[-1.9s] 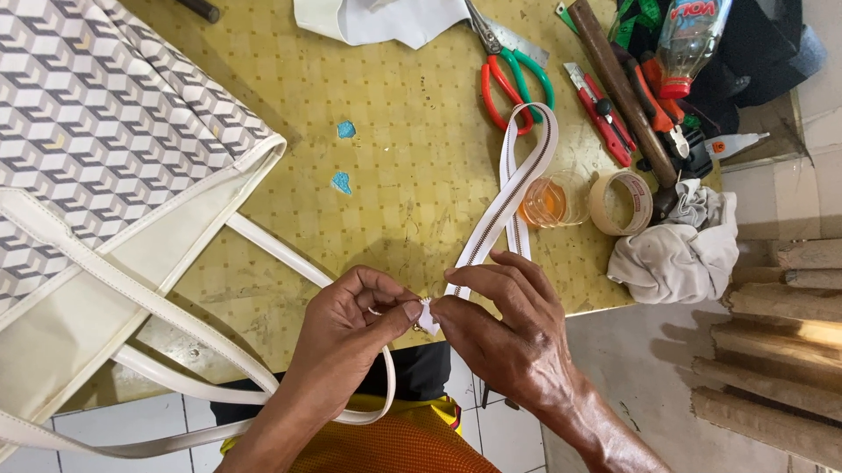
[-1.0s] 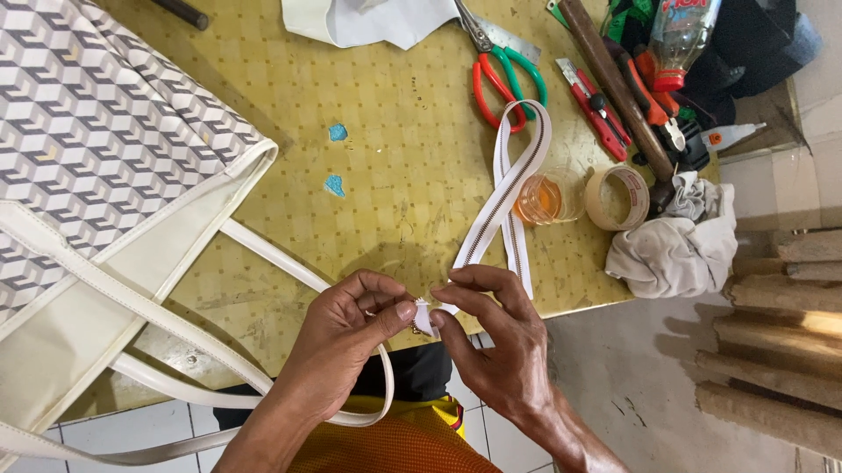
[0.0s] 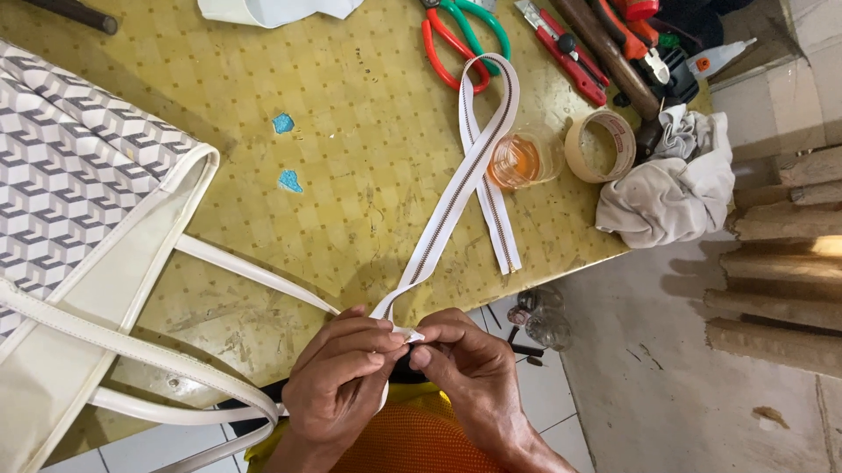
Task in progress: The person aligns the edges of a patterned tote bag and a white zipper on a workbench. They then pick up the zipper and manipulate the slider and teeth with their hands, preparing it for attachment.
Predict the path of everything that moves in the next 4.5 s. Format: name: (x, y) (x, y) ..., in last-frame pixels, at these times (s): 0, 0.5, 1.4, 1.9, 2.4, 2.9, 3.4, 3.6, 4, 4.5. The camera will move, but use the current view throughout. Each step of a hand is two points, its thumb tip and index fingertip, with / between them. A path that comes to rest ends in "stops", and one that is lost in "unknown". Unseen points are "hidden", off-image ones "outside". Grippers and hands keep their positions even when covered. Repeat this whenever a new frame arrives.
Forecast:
left hand: (400, 350)/(372, 365) (408, 348)/(400, 343) (399, 368)/(405, 365) (404, 370)/(408, 372) (405, 363)/(404, 358) (415, 363)/(416, 358) (418, 362)/(419, 360) (420, 361)/(419, 360) (410, 352)/(413, 349) (412, 347)/(415, 342)
right hand: (416, 356)/(414, 343) (419, 350)/(414, 341) (420, 359)/(412, 366) (419, 362)/(417, 369) (429, 358)/(416, 366) (426, 362)/(423, 358) (428, 359)/(424, 356) (431, 358)/(429, 362) (441, 352)/(424, 352) (434, 344)/(432, 354)

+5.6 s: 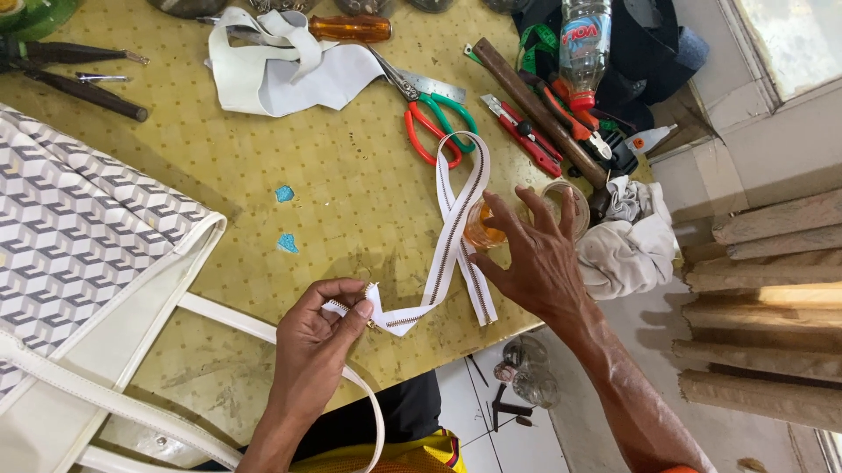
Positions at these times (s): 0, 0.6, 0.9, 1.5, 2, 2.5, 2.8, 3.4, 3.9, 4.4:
white zipper with metal teeth: (453, 230) (447, 246) (449, 245) (449, 246) (447, 241) (445, 226) stops
right hand: (470, 259)/(485, 198) (481, 264)/(509, 195) (472, 259)/(490, 195) (495, 273)/(522, 227) (483, 297)/(500, 246) (408, 305)/(405, 260) (406, 300)/(398, 257) (418, 297)/(421, 245) (411, 298)/(394, 258) (411, 298)/(394, 256)

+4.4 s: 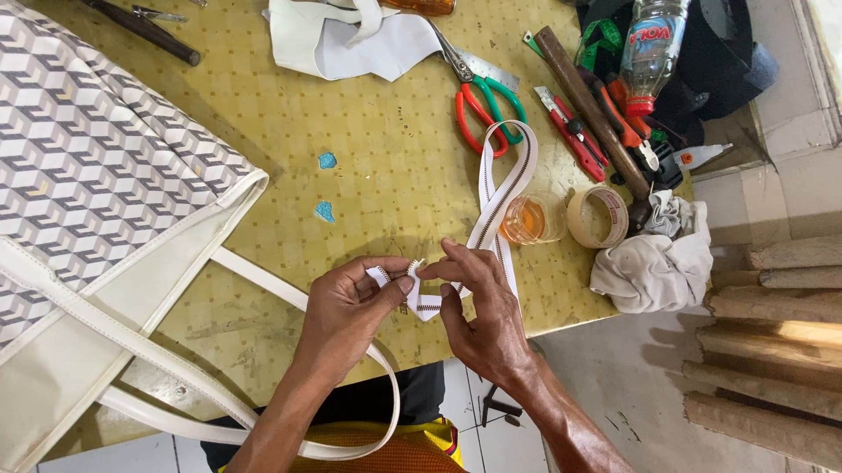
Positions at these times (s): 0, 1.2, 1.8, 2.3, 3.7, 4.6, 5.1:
white zipper with metal teeth: (489, 219) (485, 226) (479, 227) (479, 230) (481, 228) (481, 228) (456, 224)
left hand: (409, 287)/(404, 266) (411, 281)/(397, 259) (415, 284)/(397, 264) (436, 311)/(432, 308) (430, 329)/(413, 307) (418, 325)/(415, 312) (376, 317)/(363, 299)
right hand: (447, 287)/(442, 242) (514, 300)/(505, 276) (658, 276)/(684, 259) (658, 270)/(664, 263) (437, 316)/(436, 319) (431, 323)/(428, 320) (424, 288)/(406, 284)

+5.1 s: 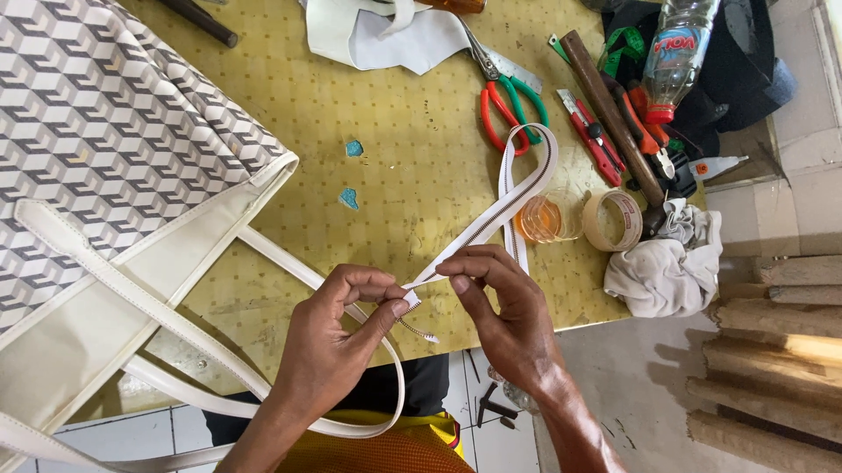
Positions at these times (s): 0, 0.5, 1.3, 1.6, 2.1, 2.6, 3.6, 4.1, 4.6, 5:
white zipper with metal teeth: (489, 219) (493, 217) (498, 217) (498, 219) (475, 235) (485, 232) (481, 243) (468, 237) (484, 233) (492, 228)
left hand: (404, 305)/(392, 287) (404, 297)/(397, 283) (395, 293)/(391, 281) (396, 299)/(405, 282) (363, 325)/(375, 319) (373, 318)/(379, 309) (378, 349)/(381, 347) (358, 322)/(363, 315) (390, 305)/(391, 282) (392, 302)/(372, 278)
right hand: (455, 279)/(436, 275) (411, 307)/(406, 295) (419, 290)/(413, 278) (427, 297)/(422, 282) (413, 313)/(399, 304) (400, 300)/(405, 281) (429, 322)/(418, 305) (400, 304)/(398, 264) (417, 297)/(440, 271) (419, 297)/(443, 274)

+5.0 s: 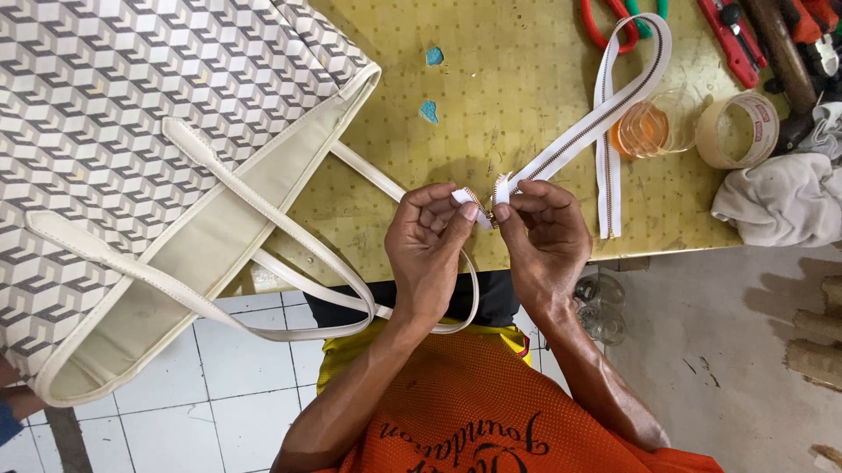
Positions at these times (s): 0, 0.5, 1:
left hand: (472, 209)/(452, 186) (480, 209)/(456, 195) (502, 239)/(487, 224)
right hand: (498, 207)/(524, 184) (502, 210)/(531, 187) (524, 243)/(539, 218)

